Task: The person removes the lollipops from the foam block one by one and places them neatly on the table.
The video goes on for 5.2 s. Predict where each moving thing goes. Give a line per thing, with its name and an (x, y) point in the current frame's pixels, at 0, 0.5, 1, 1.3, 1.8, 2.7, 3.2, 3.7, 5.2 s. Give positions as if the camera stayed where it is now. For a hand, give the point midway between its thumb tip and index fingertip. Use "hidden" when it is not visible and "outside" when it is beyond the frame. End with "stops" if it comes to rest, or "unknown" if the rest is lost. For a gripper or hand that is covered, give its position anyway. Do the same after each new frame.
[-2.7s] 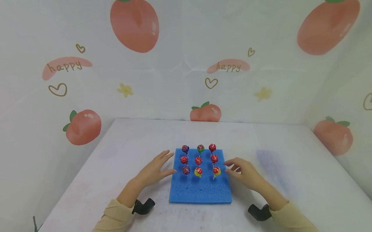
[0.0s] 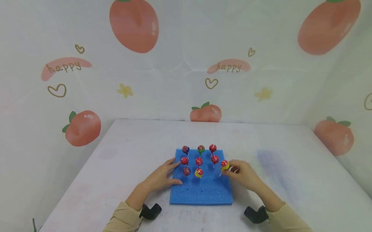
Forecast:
yellow lollipop: (225, 166) (231, 162) (233, 161) (233, 160) (231, 161) (229, 161) (228, 161) (228, 162) hidden
right hand: (221, 174) (227, 172) (229, 170) (230, 171) (230, 173) (229, 173) (229, 173) (229, 172) (212, 166)

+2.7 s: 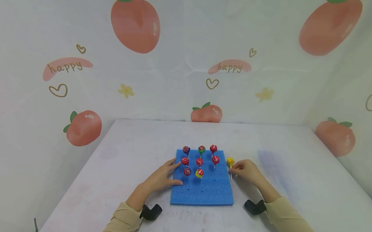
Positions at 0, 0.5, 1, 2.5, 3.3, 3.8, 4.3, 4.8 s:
red lollipop: (216, 160) (216, 160) (216, 160) (215, 160) (217, 160) (219, 158) (223, 158) (227, 158)
right hand: (230, 174) (230, 174) (229, 172) (213, 166) (214, 166) (215, 164) (220, 163) (224, 164)

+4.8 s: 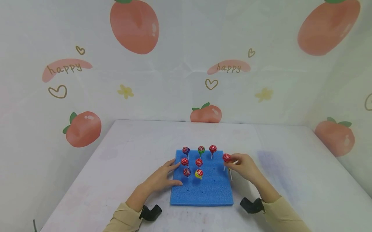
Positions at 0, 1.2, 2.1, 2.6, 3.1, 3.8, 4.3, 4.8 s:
red lollipop: (227, 158) (236, 159) (237, 161) stops
right hand: (223, 164) (234, 168) (236, 170) (236, 171) (235, 170) (236, 171) (236, 171) (236, 168)

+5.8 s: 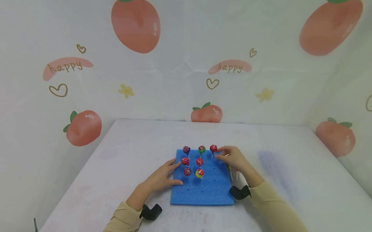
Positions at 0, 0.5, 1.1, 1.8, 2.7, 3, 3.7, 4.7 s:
red lollipop: (213, 148) (212, 149) (212, 148) (218, 147) (226, 149) (232, 150) (240, 154) (246, 159)
right hand: (215, 155) (211, 155) (211, 154) (216, 153) (225, 156) (230, 159) (238, 163) (244, 168)

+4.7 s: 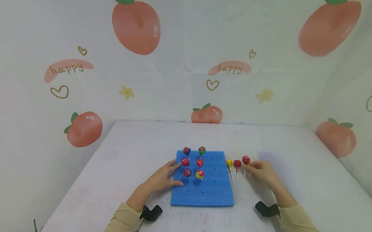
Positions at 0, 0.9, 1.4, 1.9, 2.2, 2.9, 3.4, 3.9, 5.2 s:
right hand: (245, 169) (246, 172) (245, 173) (244, 173) (243, 173) (244, 169) (222, 169) (203, 177) (198, 178)

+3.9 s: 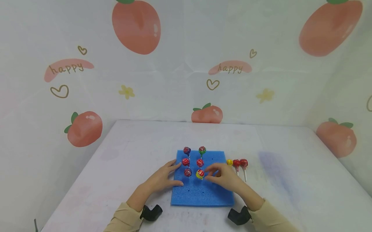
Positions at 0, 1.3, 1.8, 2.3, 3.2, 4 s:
yellow and red lollipop: (200, 174) (201, 172) (201, 172) (204, 169) (220, 165) (232, 163)
right hand: (203, 177) (199, 178) (199, 177) (201, 175) (218, 171) (232, 170)

